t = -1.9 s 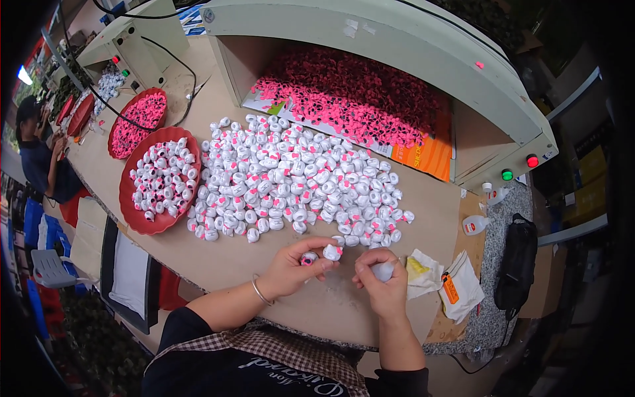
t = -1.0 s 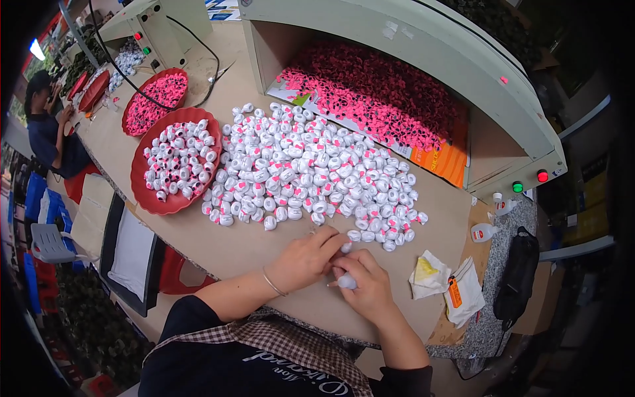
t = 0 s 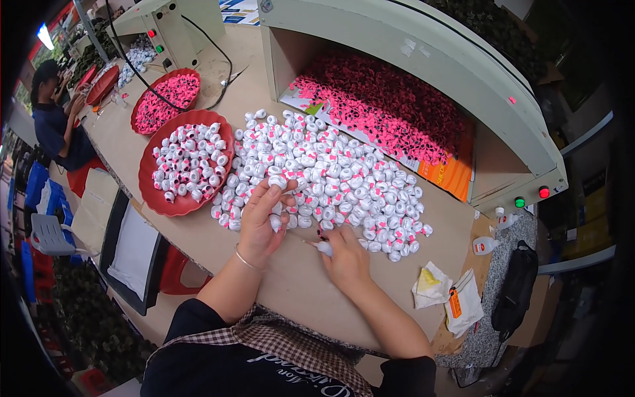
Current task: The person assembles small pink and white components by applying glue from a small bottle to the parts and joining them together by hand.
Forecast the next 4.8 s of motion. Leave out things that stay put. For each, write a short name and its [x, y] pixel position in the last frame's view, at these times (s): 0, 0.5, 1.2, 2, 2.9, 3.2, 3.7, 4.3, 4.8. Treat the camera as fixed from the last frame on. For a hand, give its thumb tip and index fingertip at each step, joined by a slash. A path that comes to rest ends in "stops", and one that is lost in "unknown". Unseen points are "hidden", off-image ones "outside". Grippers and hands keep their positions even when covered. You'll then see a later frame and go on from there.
small translucent glue bottle: [324, 248] [422, 271] [392, 280] [379, 278] [375, 277] [376, 275] [388, 271] [397, 266] [416, 270]
white and pink toy part: [278, 183] [349, 249] [357, 264] [355, 264] [352, 264] [351, 253] hidden hidden hidden
white and pink toy part: [318, 242] [324, 252] [335, 266] [330, 264] [325, 261] [296, 242] [247, 208] [357, 254] [351, 249]
white and pink toy part: [276, 223] [317, 272] hidden hidden [321, 279] [318, 272] [250, 225] [339, 255] [334, 258]
tiny pink and black piece: [323, 235] [402, 258] [361, 270] [358, 267] [354, 267] [351, 257] hidden hidden hidden
left hand: [273, 189]/[280, 180] [340, 256]/[350, 242] [352, 274]/[366, 253] [347, 274]/[361, 252] [342, 267]/[355, 253] [340, 253]/[353, 242] [235, 187]/[252, 181] [358, 265]/[367, 246] [347, 247]/[359, 238]
right hand: [325, 250]/[327, 238] [403, 263]/[402, 251] [371, 274]/[371, 269] [358, 273]/[362, 261] [353, 273]/[360, 264] [357, 266]/[361, 254] [368, 267]/[378, 249] [393, 268]/[401, 245] [422, 273]/[423, 256]

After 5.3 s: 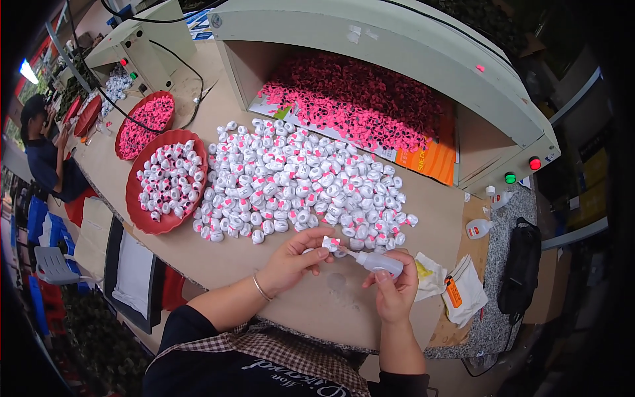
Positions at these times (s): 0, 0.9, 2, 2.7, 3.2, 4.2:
small translucent glue bottle: [380, 263] [379, 269] [377, 269] [378, 268] [375, 271] [409, 292]
yellow-stained white tissue: [430, 276] [430, 276] [430, 276] [430, 276] [430, 276] [406, 276]
right hand: [380, 270]/[386, 255] [380, 272]/[388, 260] [377, 273]/[385, 261] [378, 273]/[387, 260] [373, 273]/[382, 263] [403, 289]/[408, 283]

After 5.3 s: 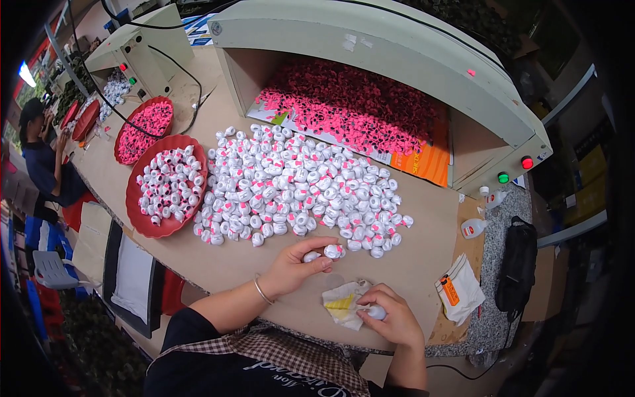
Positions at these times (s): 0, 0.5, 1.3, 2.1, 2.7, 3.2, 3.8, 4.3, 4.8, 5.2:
small translucent glue bottle: [375, 312] [425, 218] [429, 174] [365, 270] [360, 272] [372, 269] [379, 266] [382, 267] [399, 257] [377, 268]
white and pink toy part: [334, 251] [334, 252] [334, 249] [338, 263] [336, 262] [349, 259] [356, 256] hidden hidden hidden
white and pink toy part: [312, 257] [313, 257] [310, 257] [314, 265] [312, 262] hidden hidden [243, 193] [322, 236] [340, 260]
left hand: [327, 262]/[336, 241] [326, 261]/[334, 241] [326, 259]/[335, 237] [330, 272]/[341, 251] [325, 265]/[337, 251] [341, 266]/[352, 250] [346, 261]/[358, 247] [230, 192]/[248, 184] [323, 239]/[335, 223] [341, 272]/[353, 246]
right hand: [362, 315]/[363, 302] [409, 215]/[408, 212] [413, 174]/[414, 174] [342, 269]/[345, 260] [337, 272]/[342, 263] [347, 262]/[359, 259] [353, 266]/[360, 256] [360, 261]/[366, 247] [388, 258]/[397, 239] [367, 273]/[381, 246]

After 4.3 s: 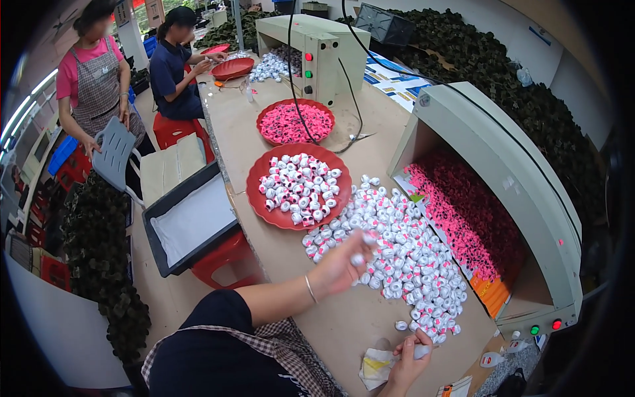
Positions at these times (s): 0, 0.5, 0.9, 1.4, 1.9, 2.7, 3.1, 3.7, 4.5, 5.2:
small translucent glue bottle: [421, 351] [439, 350] [424, 349] [432, 360] [427, 353] [421, 352] [422, 352] [420, 354] [417, 352] [457, 348]
white and pink toy part: [368, 239] [404, 306] [400, 330] [398, 320] stops
left hand: [360, 232]/[375, 235] [405, 308]/[417, 301] [397, 339]/[414, 325] [394, 326]/[408, 315] [394, 322]/[407, 313] unknown
right hand: [410, 339]/[418, 331] [432, 346]/[444, 336] [416, 348]/[436, 335] [432, 363]/[435, 359] [427, 356]/[434, 349] [420, 353]/[427, 349] [420, 352]/[428, 348] [420, 354]/[427, 350] [415, 352]/[424, 347] [450, 343]/[462, 338]

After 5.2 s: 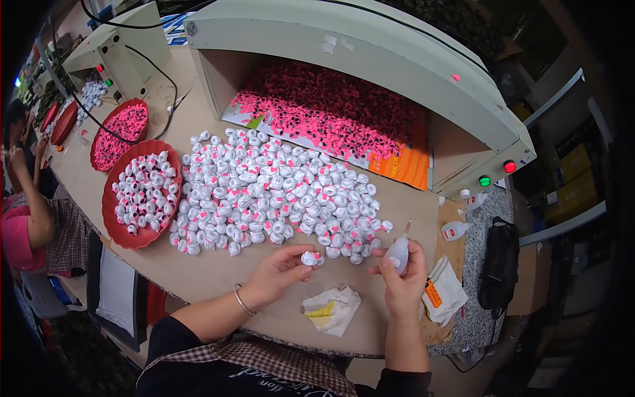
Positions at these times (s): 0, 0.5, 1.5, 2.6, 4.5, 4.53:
small translucent glue bottle: [398, 254] [370, 167] [347, 281] [342, 284] [357, 268] [357, 268]
white and pink toy part: [311, 258] [309, 257] [320, 272] [318, 268] hidden hidden
left hand: [307, 270]/[314, 248] [305, 269]/[312, 248] [313, 280]/[324, 260] [307, 271]/[320, 255] [323, 267]/[330, 259] [326, 270]/[333, 260]
right hand: [386, 254]/[397, 241] [374, 171]/[374, 161] [326, 278]/[329, 273] [322, 277]/[327, 269] [340, 271]/[350, 253] [338, 272]/[348, 254]

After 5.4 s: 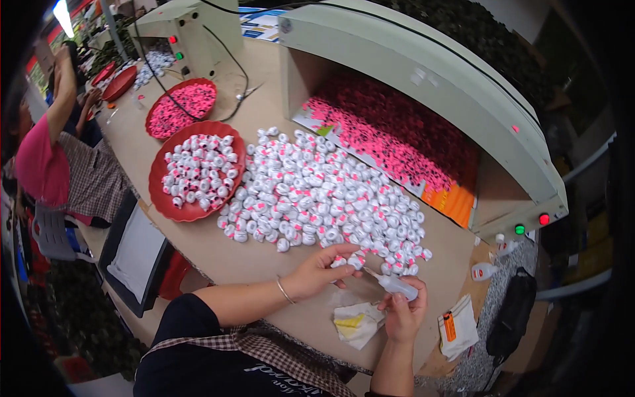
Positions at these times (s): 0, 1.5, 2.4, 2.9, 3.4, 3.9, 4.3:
small translucent glue bottle: [398, 287] [396, 297] [391, 296] [391, 297] [394, 297] [391, 297] [389, 298]

